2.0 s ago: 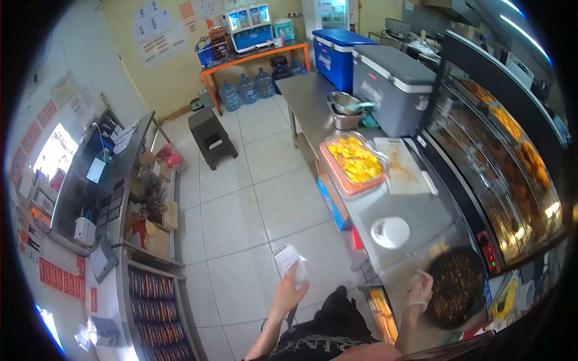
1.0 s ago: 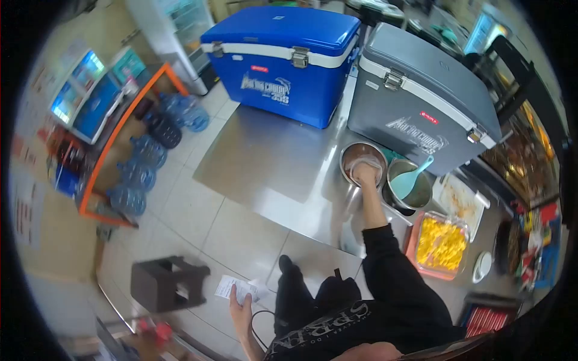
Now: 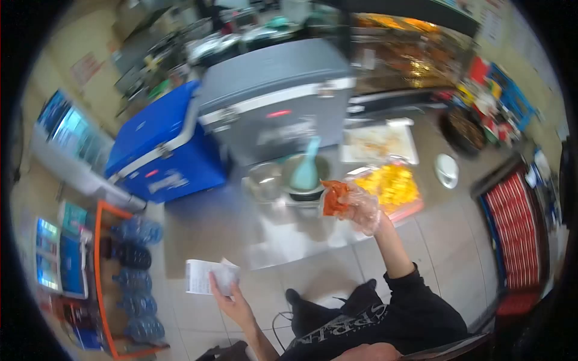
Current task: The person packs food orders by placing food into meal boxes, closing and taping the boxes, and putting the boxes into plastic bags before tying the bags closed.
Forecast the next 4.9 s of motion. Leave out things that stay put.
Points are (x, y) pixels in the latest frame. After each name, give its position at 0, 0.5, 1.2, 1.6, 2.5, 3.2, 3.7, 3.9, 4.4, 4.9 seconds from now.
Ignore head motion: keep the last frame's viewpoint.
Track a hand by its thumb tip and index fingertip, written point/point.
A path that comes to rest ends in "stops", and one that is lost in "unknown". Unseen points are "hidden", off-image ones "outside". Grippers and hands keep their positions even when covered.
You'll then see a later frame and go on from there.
white paper receipt: (210, 277) (468, 176) (496, 129) (503, 114) (493, 117) (495, 77) (526, 130) (533, 148) (544, 189) (553, 182)
red chicken meal box: hidden (502, 133) (502, 133) (502, 133) (499, 137) (496, 144) (520, 169) (530, 198) hidden hidden
red chicken meal box: hidden (521, 129) (499, 115) (491, 122) (491, 122) (491, 122) (488, 126) (502, 131) (549, 193) (555, 170)
orange sauce packet: (335, 199) (494, 220) (511, 134) (511, 127) (498, 150) (507, 160) (514, 170) (524, 196) hidden (558, 238)
orange sauce packet: (335, 199) (483, 225) (506, 140) (496, 131) (495, 130) (495, 130) (522, 157) (531, 167) (547, 192) hidden
left hand: (237, 284)/(217, 273) (472, 191)/(469, 176) (507, 126)/(502, 121) (505, 118)/(502, 112) (497, 124)/(494, 114) (497, 89)/(496, 85) (489, 141)/(486, 141) (504, 149)/(500, 147) (546, 187)/(543, 186) (555, 177)/(552, 174)
right hand: (343, 198)/(334, 189) (491, 222)/(487, 221) (510, 139)/(511, 135) (503, 126)/(501, 122) (506, 134)/(504, 134) (506, 142)/(506, 143) (531, 177)/(529, 178) (540, 210)/(537, 210) unknown

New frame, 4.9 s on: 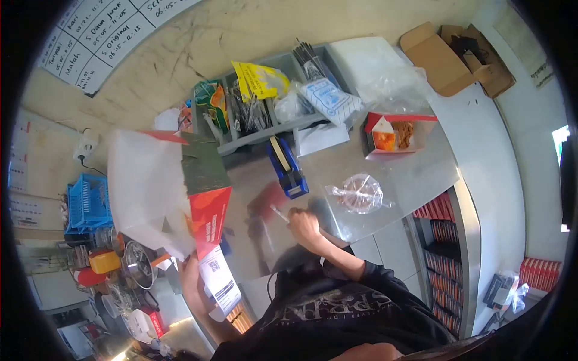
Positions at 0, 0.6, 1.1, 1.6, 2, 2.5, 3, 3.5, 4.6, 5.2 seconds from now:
white paper receipt: (219, 280) (219, 279) (343, 219) (364, 193) (345, 191) stops
red chicken meal box: (176, 194) (174, 189) (386, 183) (417, 166) (417, 166) (417, 166) (420, 163) (421, 192) (422, 188) (429, 183)
orange sauce packet: hidden hidden (370, 206) (404, 177) (404, 177) (404, 177) (404, 177) hidden hidden hidden
black and clear pen: (287, 219) (260, 241) (439, 191) (451, 200) (369, 186) (373, 183) (351, 192) stops
left hand: (198, 248)/(191, 240) (197, 245)/(189, 236) (350, 216)/(347, 212) (377, 207)/(364, 178) (350, 202)/(332, 178) (351, 204)/(331, 177) (420, 167)/(421, 136) (450, 185)/(450, 160) (429, 216)/(405, 212) (423, 207)/(420, 203)
right hand: (291, 227)/(297, 218) (284, 243)/(274, 228) (428, 206)/(422, 206) (455, 188)/(442, 196) (350, 183)/(361, 184) (358, 193)/(364, 191) (437, 173)/(437, 166) (446, 169)/(442, 166) (404, 206)/(400, 192) (433, 203)/(430, 198)

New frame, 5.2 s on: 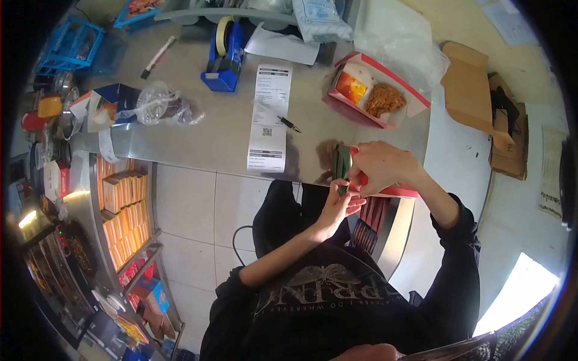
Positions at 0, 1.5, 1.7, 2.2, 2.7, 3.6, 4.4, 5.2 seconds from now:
red chicken meal box: (374, 93) (371, 112) (357, 110) (361, 112) (352, 90) (364, 91) (366, 97) (366, 97)
left hand: (350, 191)/(349, 185) (406, 103)/(414, 84) (391, 119)/(406, 96) (394, 114)/(391, 106) (333, 124)/(305, 93) (340, 113)/(332, 87) (412, 29)/(409, 14) (426, 7)/(429, 7)
right hand: (362, 194)/(362, 184) (407, 112)/(401, 104) (399, 109)/(394, 107) (400, 110)/(393, 106) (324, 78)/(331, 60) (372, 102)/(365, 81) (412, 46)/(409, 45) (407, 36)/(404, 33)

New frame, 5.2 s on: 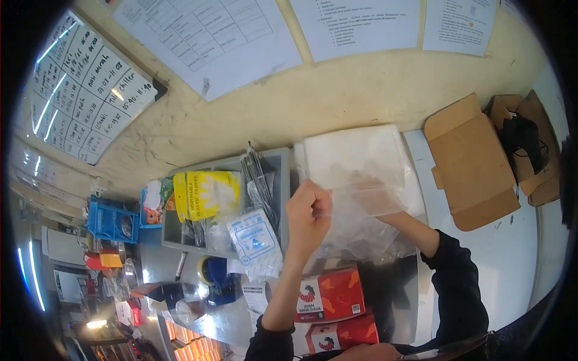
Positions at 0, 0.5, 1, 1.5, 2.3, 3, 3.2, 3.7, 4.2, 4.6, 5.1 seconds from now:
red chicken meal box: (341, 334) (341, 334) (341, 334) (341, 334) (341, 334) (341, 334) (341, 334) (340, 341) outside outside outside
clear plastic carrier bag: hidden (366, 224) outside outside outside outside outside outside outside outside outside
left hand: (328, 197)/(325, 205) (334, 218)/(343, 196) outside outside outside outside outside outside outside outside outside
right hand: (357, 196)/(353, 195) (358, 226)/(364, 225) outside outside outside outside outside outside/(336, 349) outside outside outside

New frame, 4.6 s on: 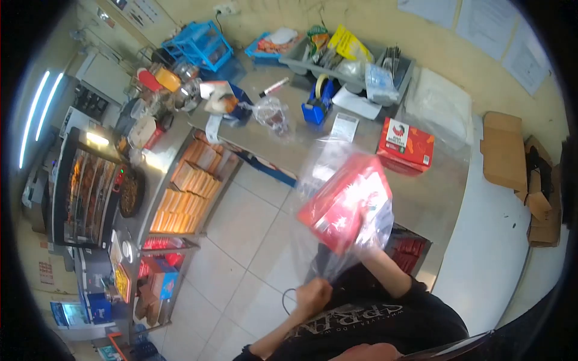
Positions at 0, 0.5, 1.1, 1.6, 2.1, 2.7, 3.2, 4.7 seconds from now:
white paper receipt: (341, 134) (341, 134) (341, 134) (341, 134) (341, 134) (341, 134) (341, 134) (390, 188)
red chicken meal box: (406, 146) (406, 146) (406, 146) (406, 146) (406, 146) (418, 136) (408, 185) (403, 182)
red chicken meal box: (345, 202) (382, 180) (386, 223) (399, 174) (399, 174) (399, 174) hidden hidden
clear plastic carrier bag: (343, 206) (380, 195) (401, 229) (395, 188) (420, 153) (418, 115) (390, 151) (388, 163)
left hand: (332, 283)/(328, 281) (340, 263)/(340, 261) (381, 212)/(380, 207) (369, 208)/(360, 186) (372, 145)/(379, 133) (381, 136)/(385, 105) (354, 150)/(366, 103) (353, 161)/(347, 121)
right hand: (359, 206)/(347, 203) (385, 197)/(395, 180) (411, 218)/(399, 214) (381, 225)/(384, 198) (460, 141)/(453, 126) (424, 146)/(424, 112) (415, 203)/(398, 159) (371, 209)/(367, 190)

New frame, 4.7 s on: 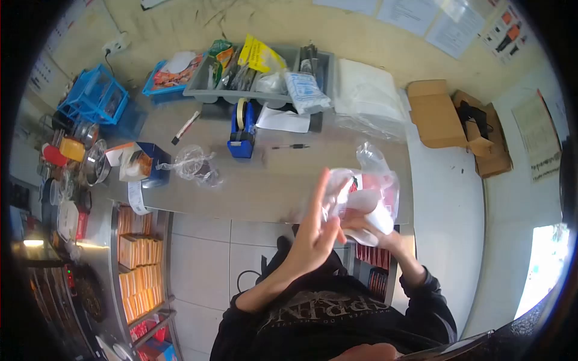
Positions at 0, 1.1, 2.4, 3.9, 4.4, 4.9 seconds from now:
white paper receipt: (368, 215) (363, 203) (363, 231) hidden hidden hidden
clear plastic carrier bag: (361, 194) (367, 198) (374, 218) (376, 172) stops
bundle of clear disposable gloves: (270, 83) (270, 83) (270, 83) (267, 85) (272, 82) (263, 67)
left hand: (340, 218)/(316, 173) (355, 216)/(358, 200) (374, 246)/(357, 212) (184, 163)/(210, 147) (182, 118)/(210, 101) (241, 46)/(243, 34)
right hand: (355, 239)/(344, 223) (374, 205)/(378, 191) (369, 246)/(372, 228) (270, 75)/(269, 69) (272, 60)/(274, 60) (266, 45)/(270, 44)

